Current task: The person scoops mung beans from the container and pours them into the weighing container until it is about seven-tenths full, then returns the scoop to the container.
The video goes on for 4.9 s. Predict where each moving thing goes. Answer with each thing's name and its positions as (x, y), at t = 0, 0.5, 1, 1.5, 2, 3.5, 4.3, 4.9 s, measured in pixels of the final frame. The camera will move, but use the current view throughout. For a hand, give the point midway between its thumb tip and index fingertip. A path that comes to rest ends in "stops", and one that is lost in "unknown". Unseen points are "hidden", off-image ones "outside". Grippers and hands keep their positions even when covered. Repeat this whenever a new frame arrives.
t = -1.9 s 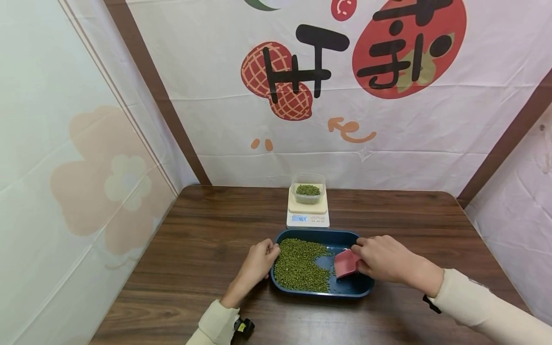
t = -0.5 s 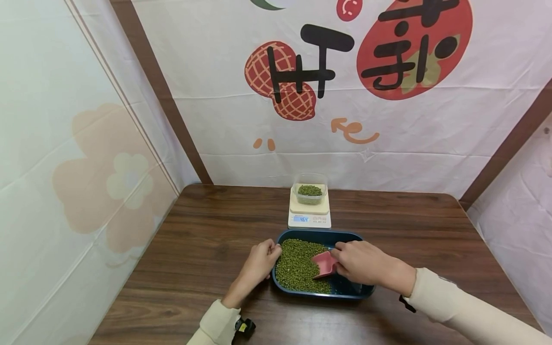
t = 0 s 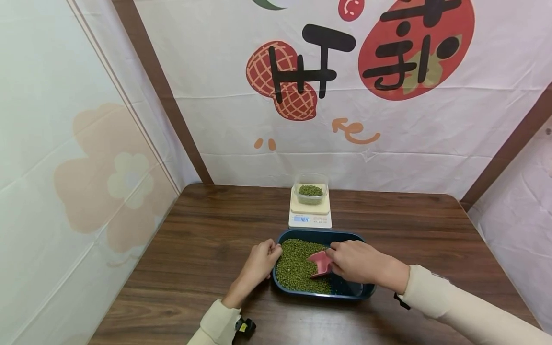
pink plastic scoop: (322, 264) (317, 263) (313, 263) (310, 264) (305, 263) (302, 266) (302, 266) (302, 260)
right hand: (319, 261) (313, 262) (309, 262) (306, 264) (301, 265) (300, 268) (302, 268) (307, 263)

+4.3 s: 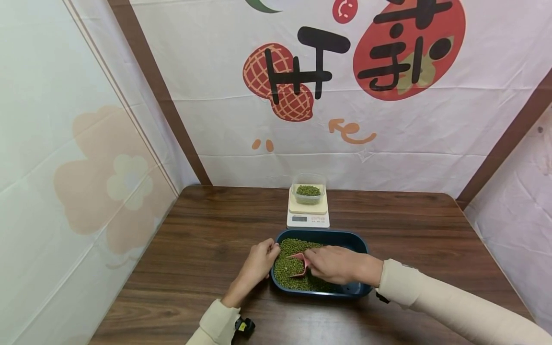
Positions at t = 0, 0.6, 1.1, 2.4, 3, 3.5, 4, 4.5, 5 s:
pink plastic scoop: (299, 265) (300, 259) (302, 257) (312, 249) (317, 240) (318, 234) (318, 226) (321, 219) (321, 213)
right hand: (300, 267) (304, 262) (308, 260) (321, 254) (325, 245) (324, 238) (326, 232) (327, 226) (328, 219)

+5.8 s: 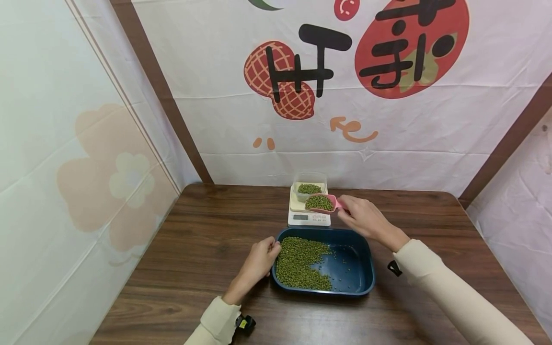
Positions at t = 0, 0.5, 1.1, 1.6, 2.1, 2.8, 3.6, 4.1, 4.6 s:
pink plastic scoop: (323, 203) (323, 199) (324, 193) (327, 188) (327, 185) stops
right hand: (329, 210) (329, 206) (330, 200) (333, 196) (331, 192) (328, 188) stops

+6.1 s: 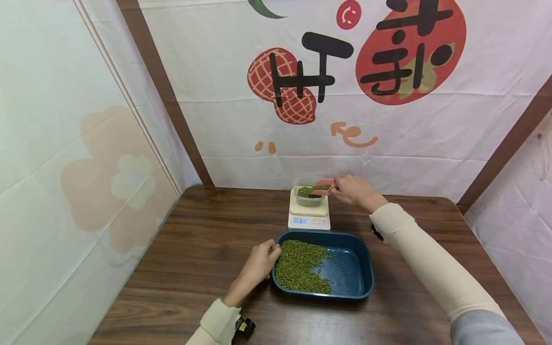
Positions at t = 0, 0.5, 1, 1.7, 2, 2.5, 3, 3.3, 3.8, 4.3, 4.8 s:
pink plastic scoop: (325, 187) (325, 186) (326, 184) (325, 185) (325, 186) (322, 187) (322, 190) (325, 193) (328, 196) (325, 199) (324, 211)
right hand: (324, 190) (324, 189) (326, 187) (325, 186) (324, 187) (323, 190) (323, 194) (326, 196) (330, 201) (329, 206) (328, 215)

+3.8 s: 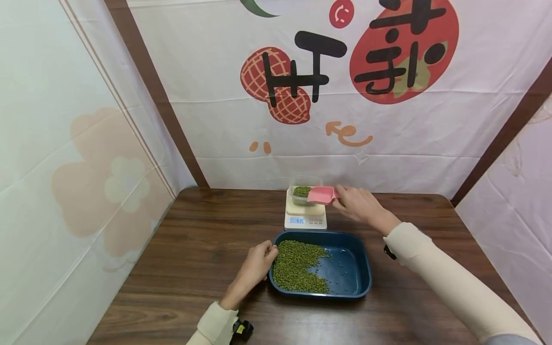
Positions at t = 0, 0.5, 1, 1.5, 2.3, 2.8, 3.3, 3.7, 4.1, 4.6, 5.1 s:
pink plastic scoop: (323, 196) (320, 199) (318, 211) (315, 215) (324, 225) (330, 234) (337, 239) (341, 240) (344, 245) stops
right hand: (325, 201) (324, 206) (323, 215) (322, 220) (331, 230) (337, 237) (343, 242) (344, 242) (345, 243) stops

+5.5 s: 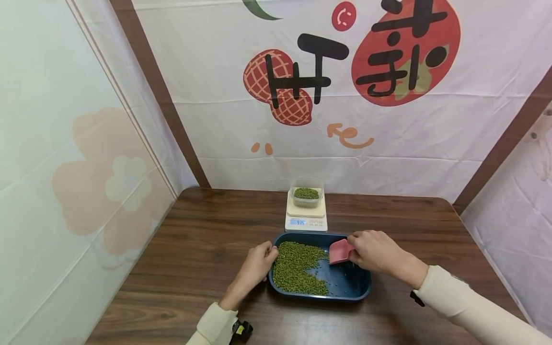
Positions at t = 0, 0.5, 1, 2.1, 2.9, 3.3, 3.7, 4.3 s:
pink plastic scoop: (341, 251) (335, 250) (330, 250) (319, 249) (313, 249) (310, 249) (308, 249) (304, 250)
right hand: (342, 250) (337, 249) (331, 249) (318, 247) (313, 248) (308, 248) (306, 248) (300, 249)

